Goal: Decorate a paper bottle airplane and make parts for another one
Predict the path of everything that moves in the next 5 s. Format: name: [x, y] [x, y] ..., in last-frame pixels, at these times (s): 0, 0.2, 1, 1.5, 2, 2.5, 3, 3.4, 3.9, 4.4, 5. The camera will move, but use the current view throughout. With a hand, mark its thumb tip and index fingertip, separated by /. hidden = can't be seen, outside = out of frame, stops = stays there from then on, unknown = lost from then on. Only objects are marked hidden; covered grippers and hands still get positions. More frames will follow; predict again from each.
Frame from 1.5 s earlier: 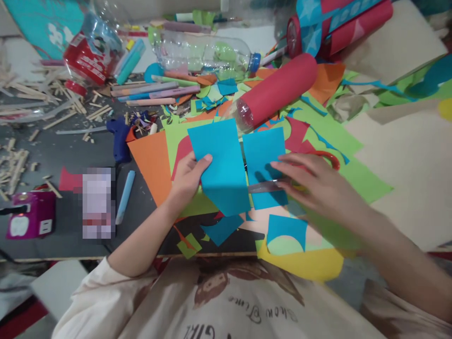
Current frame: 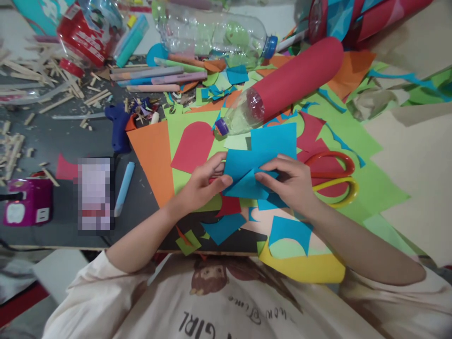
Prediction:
blue paper sheet: [249, 175] [246, 179] [248, 182] [248, 181] [248, 183] [246, 181] [246, 181] [245, 180] [245, 180] [246, 180] [248, 197]
right hand: [251, 170]/[254, 181] [246, 174]/[251, 183] [248, 173]/[253, 160] [252, 166]/[266, 174] [253, 166]/[266, 175] [253, 167]/[263, 171] [252, 168]/[262, 172] [253, 167]/[263, 172] [252, 166]/[262, 172] [251, 169]/[263, 172] [243, 182]/[257, 189]

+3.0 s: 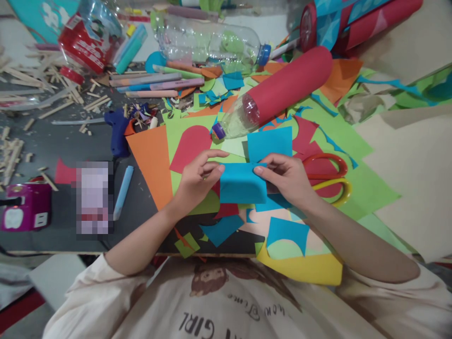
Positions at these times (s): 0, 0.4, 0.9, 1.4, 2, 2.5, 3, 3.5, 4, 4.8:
blue paper sheet: [243, 184] [242, 182] [242, 183] [243, 183] [245, 199] [247, 200] [249, 191] [244, 181] [240, 183] [245, 166]
left hand: [224, 167]/[228, 161] [225, 166]/[229, 164] [226, 164]/[231, 163] [223, 165]/[232, 164] [234, 179]/[241, 180] [233, 179]/[242, 174] [240, 183]/[241, 162] [229, 170]/[234, 159] [225, 164]/[226, 157] [227, 169]/[227, 171]
right hand: [248, 171]/[259, 174] [249, 170]/[259, 175] [248, 169]/[259, 174] [248, 172]/[259, 175] [240, 185]/[254, 191] [241, 187]/[257, 192] [247, 177]/[262, 184] [253, 168]/[270, 179] [248, 178]/[265, 185] [259, 160]/[269, 174]

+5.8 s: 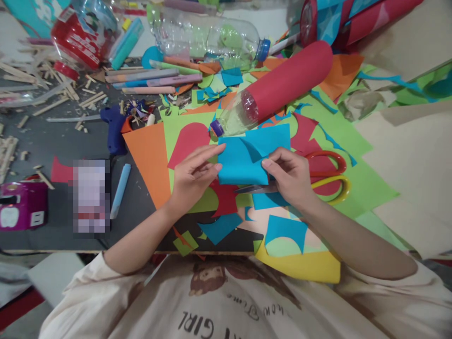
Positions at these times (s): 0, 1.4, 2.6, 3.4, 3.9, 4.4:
scissors with red and yellow handles: [316, 177] [316, 177] [316, 177] [316, 177] [316, 177] [299, 182]
blue paper sheet: [242, 162] [250, 161] [247, 173] [237, 158] [229, 161] [227, 161]
left hand: [220, 166]/[227, 150] [236, 193]/[233, 136] [227, 164]/[209, 190] [227, 170]/[232, 155] [227, 173]/[234, 159] [222, 171]/[231, 153]
right hand: [258, 159]/[267, 172] [266, 154]/[277, 164] [260, 159]/[270, 172] [249, 171]/[243, 159] [269, 149]/[267, 143] [323, 183]/[292, 167]

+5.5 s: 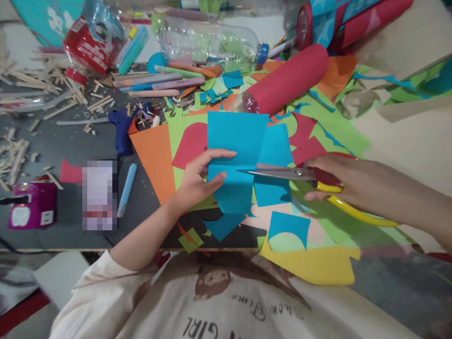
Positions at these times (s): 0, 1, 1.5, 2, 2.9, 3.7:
scissors with red and yellow handles: [311, 179] [304, 177] [306, 178] [306, 179] [298, 183] [292, 183]
blue paper sheet: [235, 162] [237, 163] [238, 164] [238, 165] [242, 169] [243, 170]
left hand: [229, 171]/[235, 157] [229, 173]/[237, 158] [231, 172]/[237, 152] [237, 176]/[236, 144] [238, 179]/[242, 148] [238, 181]/[243, 149]
right hand: [306, 196]/[301, 175] [293, 190]/[291, 173] [302, 194]/[291, 173] [295, 190]/[293, 177] [289, 194]/[285, 179] [279, 198]/[279, 185]

